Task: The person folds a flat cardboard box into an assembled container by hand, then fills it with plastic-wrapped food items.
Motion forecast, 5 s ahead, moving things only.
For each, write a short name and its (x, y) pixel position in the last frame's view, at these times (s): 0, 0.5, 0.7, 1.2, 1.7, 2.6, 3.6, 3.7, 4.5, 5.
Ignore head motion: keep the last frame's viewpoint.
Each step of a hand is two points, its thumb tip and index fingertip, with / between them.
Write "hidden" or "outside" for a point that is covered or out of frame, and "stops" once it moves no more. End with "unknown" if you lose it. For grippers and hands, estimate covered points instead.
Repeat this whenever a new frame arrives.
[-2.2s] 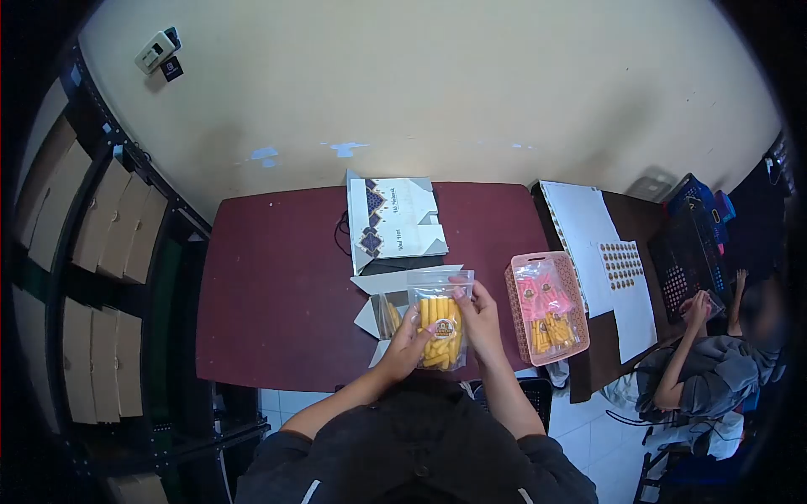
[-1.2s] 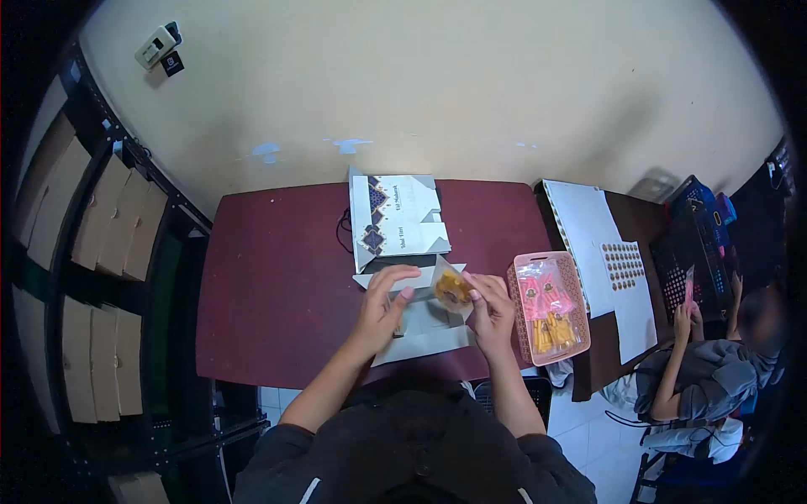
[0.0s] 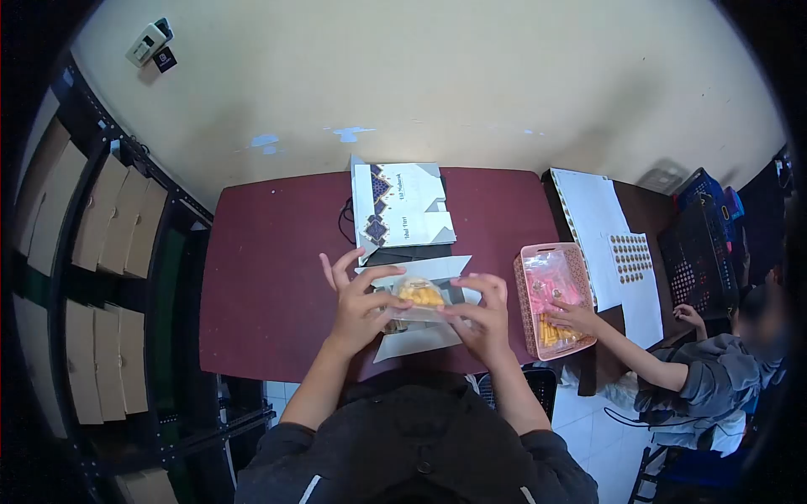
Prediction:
clear zip bag of yellow snack sticks: (419, 297) (427, 308) (434, 309) (442, 313) (424, 310) (402, 305) stops
left hand: (406, 305)/(402, 307) (406, 330)/(408, 327) (404, 320)/(422, 317) (429, 331)/(420, 325) (430, 328)/(421, 323) (394, 317)/(380, 283) (391, 308)/(376, 281) (392, 309)/(377, 282) (391, 308)/(377, 283) (397, 304)/(371, 276)
right hand: (445, 317)/(445, 311) (459, 338)/(463, 333) (474, 323)/(479, 319) (464, 307)/(459, 296) (423, 308)/(430, 291) (403, 304)/(417, 308) (394, 304)/(409, 302) (394, 301)/(408, 299) (406, 297)/(417, 293) (399, 298)/(424, 289)

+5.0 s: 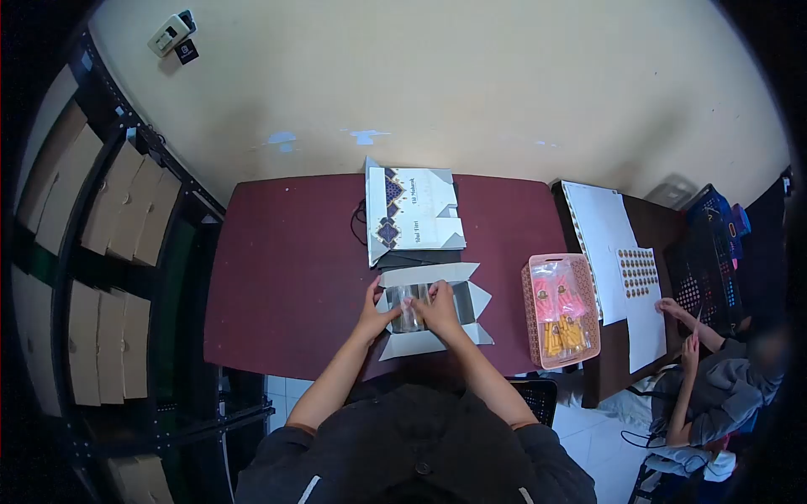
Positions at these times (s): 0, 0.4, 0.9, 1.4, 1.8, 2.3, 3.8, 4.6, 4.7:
left hand: (405, 306)/(381, 277) (402, 302)/(379, 274) (407, 310)/(407, 291) (415, 323)/(407, 300) (408, 315)/(401, 305) (398, 310)/(391, 304) (396, 312)/(399, 308) (398, 312)/(404, 304) (400, 313)/(409, 304)
right hand: (408, 300)/(433, 293) (413, 299)/(431, 292) (421, 295)/(432, 296) (422, 299)/(433, 294) (411, 303)/(423, 299) (408, 298)/(418, 302) (414, 300)/(423, 296) (424, 300)/(431, 298) (426, 299)/(433, 297)

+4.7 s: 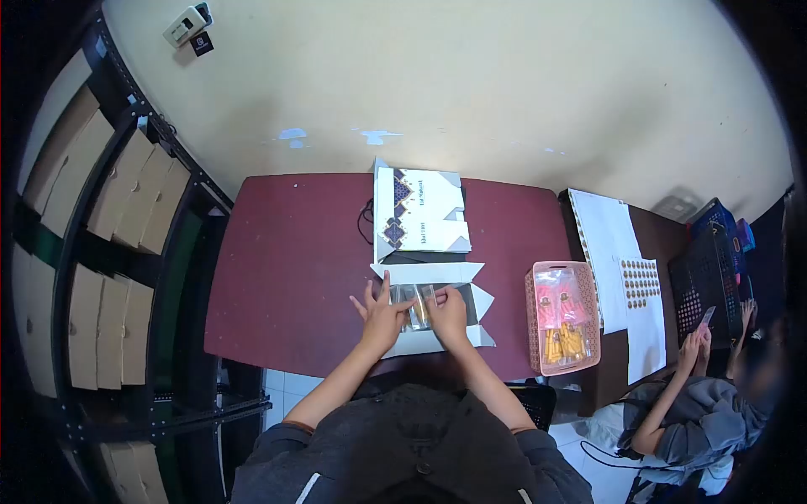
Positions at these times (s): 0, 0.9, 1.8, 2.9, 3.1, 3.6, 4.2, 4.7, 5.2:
left hand: (403, 313)/(413, 304) (406, 309)/(397, 300) (408, 316)/(397, 283) (416, 315)/(399, 284) (417, 315)/(399, 284) (418, 315)/(399, 285) (423, 318)/(399, 281) (406, 307)/(393, 288) (414, 319)/(412, 301)
right hand: (430, 300)/(437, 298) (415, 302)/(419, 299) (407, 308)/(414, 300) (410, 296)/(416, 301) (414, 298)/(417, 303) (414, 299)/(422, 298) (417, 308)/(431, 296) (422, 304)/(437, 301) (422, 300)/(435, 305)

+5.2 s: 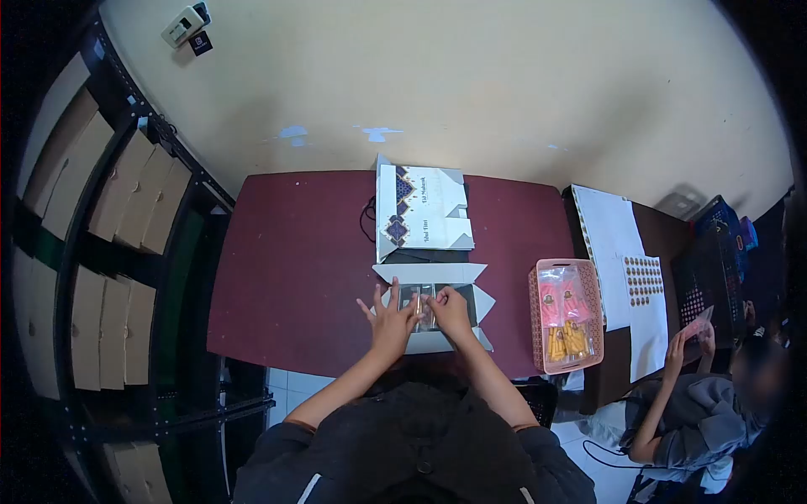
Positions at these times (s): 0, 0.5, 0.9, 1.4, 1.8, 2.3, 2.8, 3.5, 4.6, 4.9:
right hand: (425, 298)/(438, 303) (415, 295)/(421, 304) (417, 304)/(420, 303) (423, 306)/(427, 305) (417, 307)/(424, 305) (421, 303)/(427, 292) (419, 305)/(423, 292) (425, 306)/(435, 298) (437, 300)/(449, 303) (429, 302)/(443, 309)

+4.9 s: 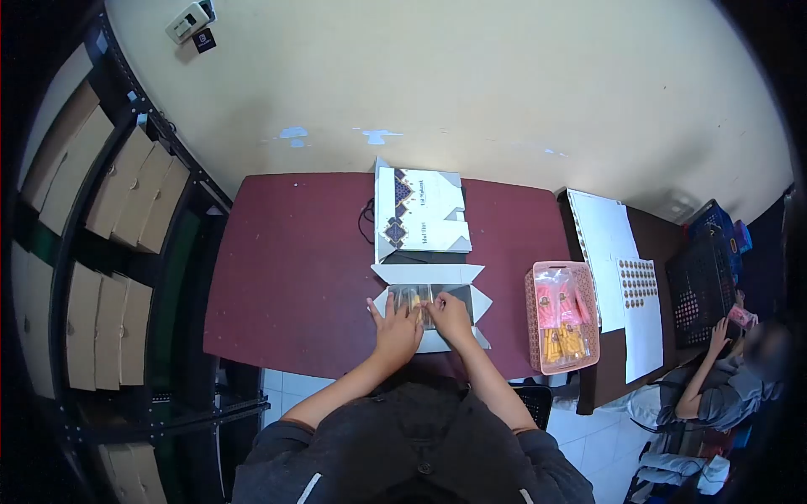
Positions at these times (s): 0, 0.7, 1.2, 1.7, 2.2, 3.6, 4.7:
clear zip bag of yellow snack sticks: (421, 306) (415, 309) (409, 302) (411, 304) (415, 306) (437, 311) (416, 312)
left hand: (419, 325)/(418, 307) (408, 321)/(404, 312) (412, 318)/(410, 308) (414, 316)/(413, 305) (416, 322)/(413, 312) (443, 320)/(436, 284) (560, 358)/(556, 349)
right hand: (427, 303)/(441, 310) (415, 300)/(417, 313) (412, 298)/(417, 304) (415, 299)/(419, 309) (414, 304)/(425, 299) (451, 303)/(456, 309) (564, 352)/(578, 340)

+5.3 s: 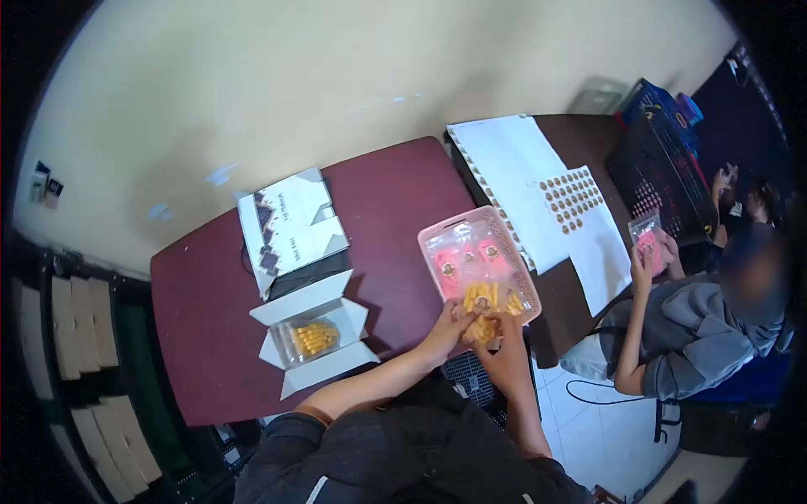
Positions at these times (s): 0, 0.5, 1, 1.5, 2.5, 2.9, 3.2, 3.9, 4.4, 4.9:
clear zip bag of yellow snack sticks: (482, 315) (338, 342) (307, 358) (289, 365) (294, 363) (271, 377) (247, 349) (277, 388) (264, 363) (285, 364)
left hand: (477, 309)/(474, 302) (345, 346)/(340, 326) (304, 352)/(308, 335) (298, 352)/(295, 338) (316, 374)/(302, 336) (269, 345)/(283, 346) (257, 354)/(257, 324) (275, 363)/(285, 357) (291, 386)/(264, 336) (293, 362)/(301, 353)
right hand: (474, 341)/(493, 314) (356, 349)/(352, 337) (327, 358)/(325, 344) (300, 355)/(300, 330) (317, 332)/(314, 329) (300, 354)/(297, 347) (289, 344)/(284, 323) (296, 355)/(300, 355) (310, 336)/(304, 315) (297, 388)/(281, 349)

